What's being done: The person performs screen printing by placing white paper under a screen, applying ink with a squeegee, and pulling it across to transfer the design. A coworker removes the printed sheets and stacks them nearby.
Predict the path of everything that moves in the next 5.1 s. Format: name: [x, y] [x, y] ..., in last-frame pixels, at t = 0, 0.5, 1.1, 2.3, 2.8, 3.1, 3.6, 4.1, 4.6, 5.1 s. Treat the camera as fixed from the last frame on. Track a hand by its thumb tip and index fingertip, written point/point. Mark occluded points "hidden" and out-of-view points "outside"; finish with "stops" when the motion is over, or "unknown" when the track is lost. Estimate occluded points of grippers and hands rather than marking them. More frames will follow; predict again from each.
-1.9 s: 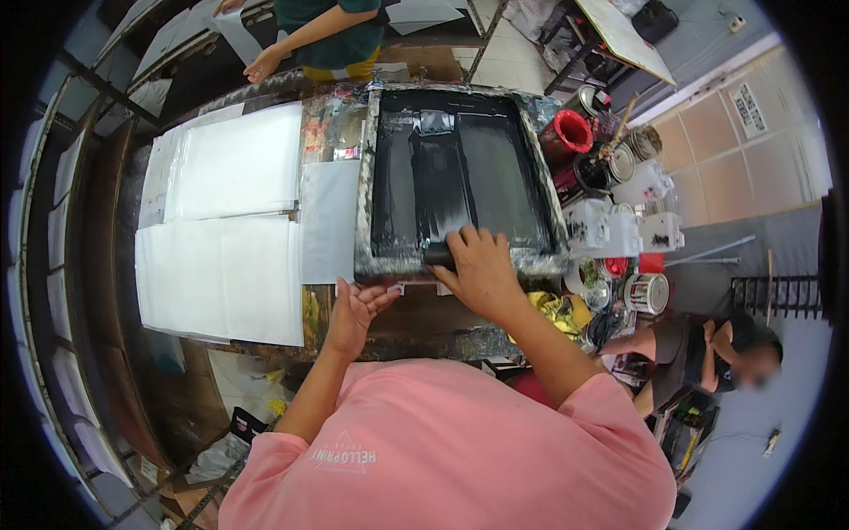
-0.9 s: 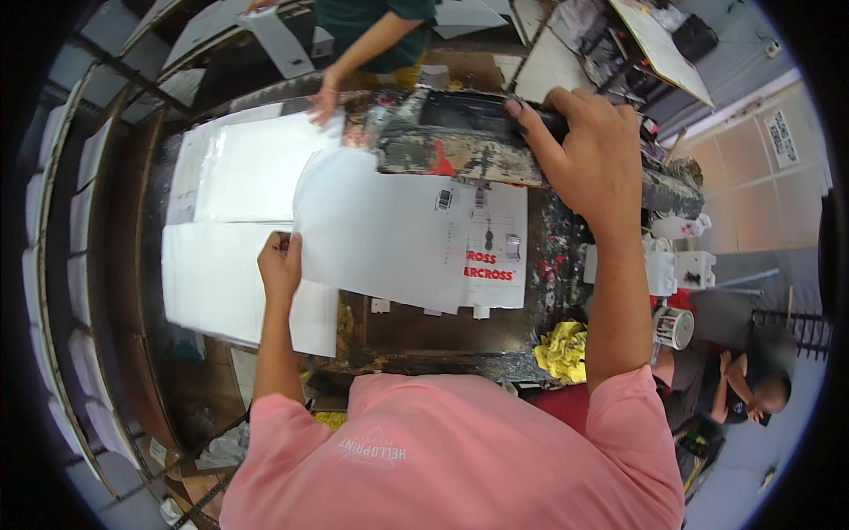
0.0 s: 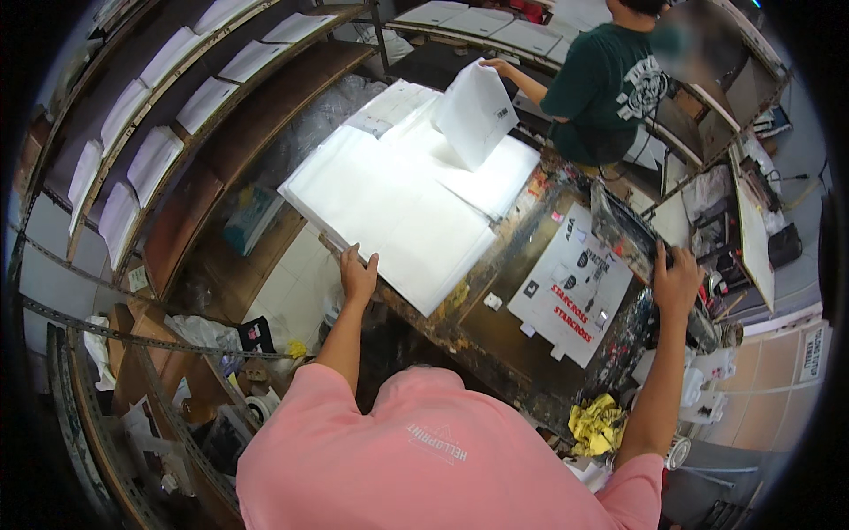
ink-stained screen printing frame: [643, 258] [640, 243] [641, 247] [641, 247] [637, 241] stops
small black squeegee: [666, 257] [679, 278] [674, 277] [667, 282] [669, 285] [671, 289] [668, 293] [666, 290] [666, 293] [664, 297]
bunch of white sheets: [398, 228] [398, 228] [402, 212] [425, 237] [416, 229] stops
left hand: [377, 255]/[359, 245] [387, 243]/[379, 221] [339, 165]/[349, 151] [380, 201]/[371, 189] [366, 192]/[361, 187] [368, 191]/[361, 177] [368, 191]/[366, 186] [367, 191]/[368, 179] [373, 193]/[377, 180] [367, 192]/[369, 182]
right hand: [662, 247]/[674, 251] [675, 271]/[683, 271] [669, 267]/[677, 273] [662, 272]/[671, 275] [664, 278]/[671, 279] [667, 281]/[673, 284] [662, 285]/[670, 287] stops

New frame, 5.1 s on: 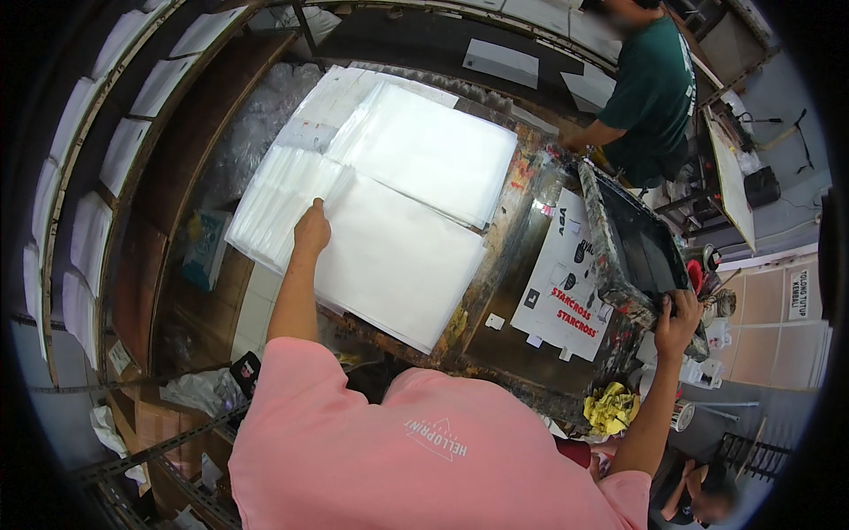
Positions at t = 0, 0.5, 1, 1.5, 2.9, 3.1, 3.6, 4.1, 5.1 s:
ink-stained screen printing frame: [638, 246] [637, 245] [636, 247] [646, 257] [684, 269] [685, 271] [677, 273] [670, 278] [676, 286]
small black squeegee: [671, 303] [671, 302] [670, 303] [666, 305] [685, 249] [692, 256] [689, 260] [678, 266] [679, 267]
bunch of white sheets: [395, 260] [398, 262] [392, 261] [390, 256] [536, 278] [521, 293] [514, 278] [519, 272] [538, 286]
left hand: [319, 221]/[318, 207] [324, 223]/[323, 210] [320, 222]/[302, 197] [323, 220]/[310, 201] [477, 229]/[467, 205] [468, 236]/[460, 218] [455, 231]/[443, 204] [471, 230]/[456, 201] [521, 335]/[540, 312]
right hand: [665, 297]/[673, 294] [665, 296]/[672, 295] [663, 298]/[672, 294] [657, 297]/[668, 297] [680, 249]/[686, 246] [683, 253]/[690, 253] [679, 255]/[688, 253] [669, 265]/[679, 261] [670, 263]/[678, 260]

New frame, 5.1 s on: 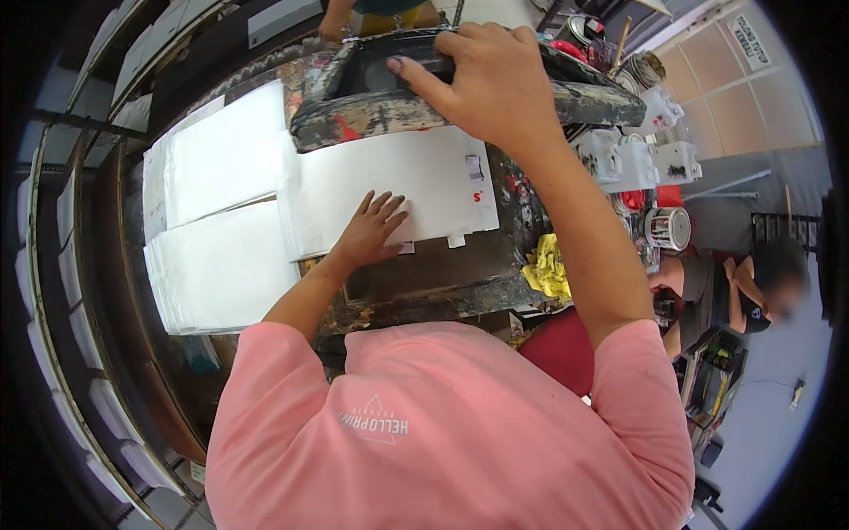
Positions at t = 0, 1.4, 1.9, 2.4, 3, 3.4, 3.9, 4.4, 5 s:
ink-stained screen printing frame: [458, 87] [446, 52] [442, 52] [450, 59] [444, 71] [452, 74] [448, 67] [437, 60] [426, 64]
small black squeegee: [435, 64] [434, 32] [431, 29] [432, 31] [431, 39] [434, 40] [438, 40] [439, 42] [441, 34]
left hand: [400, 248]/[404, 213] [405, 124]/[404, 105] [417, 119]/[419, 102] [423, 114]/[426, 100] [432, 202]/[433, 183] [440, 237]/[440, 220] [416, 129]/[412, 106] [425, 119]/[424, 103] [314, 144]/[312, 135]
right hand: [396, 75]/[441, 56] [393, 39]/[439, 19] [391, 37]/[441, 26] [394, 38]/[446, 28] [395, 48]/[441, 30] [396, 49]/[436, 27] [398, 50]/[448, 37] [397, 47]/[451, 44] [401, 42]/[453, 34]

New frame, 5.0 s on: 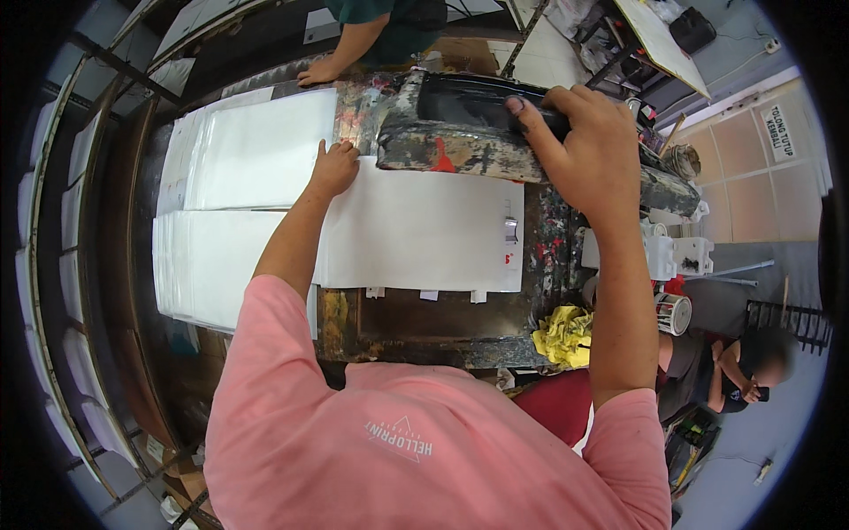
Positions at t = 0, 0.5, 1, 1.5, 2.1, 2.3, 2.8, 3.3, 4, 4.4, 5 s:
ink-stained screen printing frame: [524, 139] [520, 152] [522, 147] [527, 153] [540, 148] [540, 157] [545, 157] [542, 167] [496, 194] stops
small black squeegee: [547, 114] [544, 123] [547, 121] [542, 126] [539, 135] [536, 137] [527, 121] [525, 133] [489, 251] [482, 273] [476, 157]
bunch of white sheets: [414, 228] [411, 227] [412, 219] [410, 219] [429, 244] [423, 243] [415, 220] [416, 220] [426, 234] stops
translucent white sheet: hidden hidden hidden hidden hidden hidden [412, 217] [414, 216] [358, 215] stops
left hand: [356, 164]/[355, 154] [350, 290]/[350, 277] [344, 285]/[349, 278] [350, 286]/[351, 279] [472, 173]/[471, 152] [476, 170]/[475, 148] [467, 272]/[465, 244] [464, 275]/[458, 247] [379, 270]/[422, 276] [383, 270]/[417, 285] [388, 276]/[423, 286]
right hand: [511, 112]/[552, 114] [508, 122]/[545, 107] [510, 121]/[546, 107] [505, 125]/[542, 118] [506, 130]/[547, 132] [501, 133]/[542, 130] [495, 124]/[536, 117] [498, 134]/[536, 121] [499, 257]/[490, 237] [486, 285]/[478, 265] [485, 174]/[475, 162]

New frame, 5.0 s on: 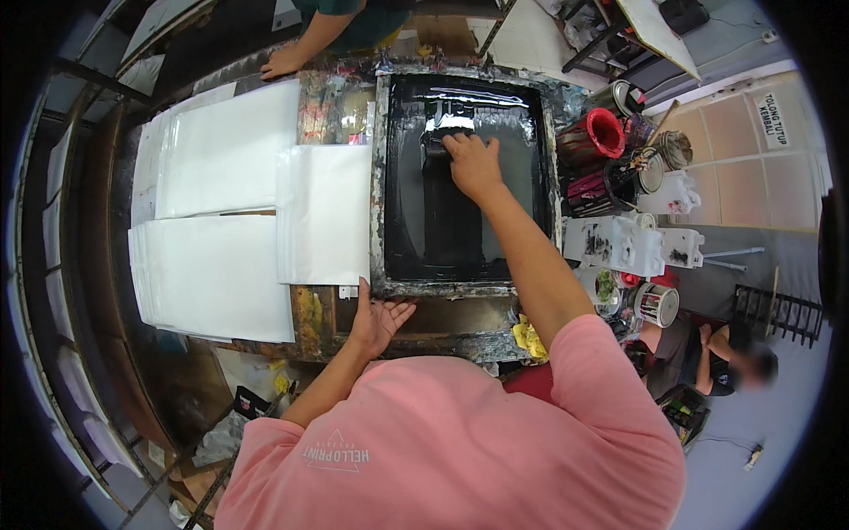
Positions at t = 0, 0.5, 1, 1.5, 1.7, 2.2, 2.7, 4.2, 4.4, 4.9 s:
ink-stained screen printing frame: [464, 183] [503, 179] [509, 147] [520, 153] [516, 158] [516, 157] [522, 159] [465, 178] [466, 175] [465, 182]
small black squeegee: [447, 144] [481, 206] [522, 108] [492, 109] [488, 122] [512, 117] [494, 125] [454, 255] [450, 254] [449, 152]
translucent white sheet: [328, 213] [328, 213] [328, 213] [386, 228] [363, 231] [252, 190] [252, 190] hidden hidden hidden
left hand: [360, 276]/[398, 281] [314, 269]/[385, 240] [367, 293]/[324, 265] [351, 246]/[309, 226] [283, 235]/[251, 223] [430, 274]/[424, 244] [432, 270]/[422, 235] [343, 273]/[380, 268] [346, 268]/[377, 271] [355, 275]/[381, 282]
right hand: [457, 162]/[446, 150] [457, 212]/[494, 192] [479, 106]/[527, 97] [461, 119]/[509, 102] [459, 129]/[503, 113] [473, 119]/[519, 102] [460, 136]/[509, 112] [457, 266]/[451, 247] [455, 272]/[448, 251] [451, 166]/[444, 149]

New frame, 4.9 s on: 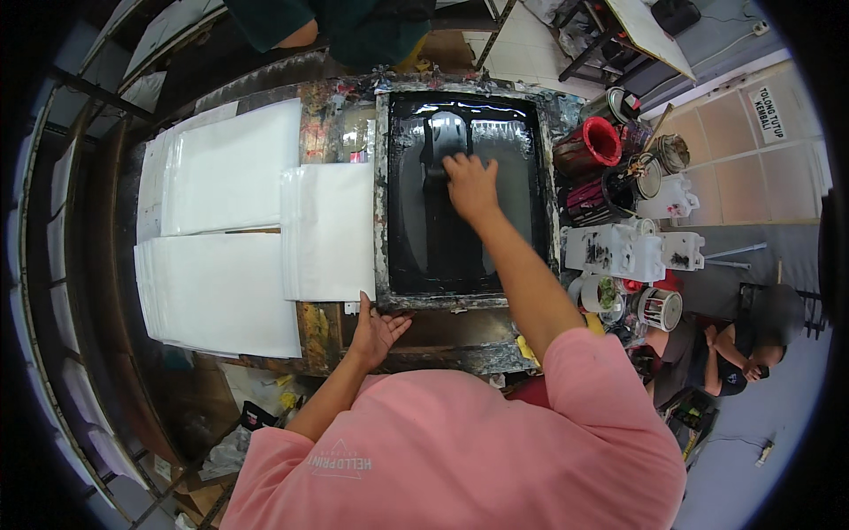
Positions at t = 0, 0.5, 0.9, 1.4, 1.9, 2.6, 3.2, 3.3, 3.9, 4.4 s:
ink-stained screen printing frame: [467, 196] [481, 194] [507, 169] [498, 159] [510, 171] [497, 167] [465, 191] [464, 192] [469, 192] [508, 172]
small black squeegee: [450, 167] [463, 275] [487, 150] [496, 120] [482, 139] [489, 134] [456, 273] [453, 253] [460, 241] [479, 154]
translucent white sheet: [332, 232] [332, 232] [332, 232] [387, 238] [286, 234] [286, 234] hidden hidden hidden hidden
left hand: [360, 290]/[386, 296] [332, 294]/[376, 284] [370, 294]/[329, 265] [382, 276]/[334, 251] [386, 285]/[379, 261] [441, 286]/[419, 246] [356, 283]/[385, 296] [359, 285]/[389, 298] [353, 296]/[394, 295] [379, 285]/[345, 251]
right hand: [453, 181]/[445, 164] [449, 281]/[470, 253] [447, 159]/[502, 139] [455, 128]/[506, 114] [446, 151]/[499, 128] [450, 146]/[502, 114] [462, 283]/[451, 264] [459, 261]/[448, 243] [460, 260]/[461, 234] [442, 167]/[496, 142]

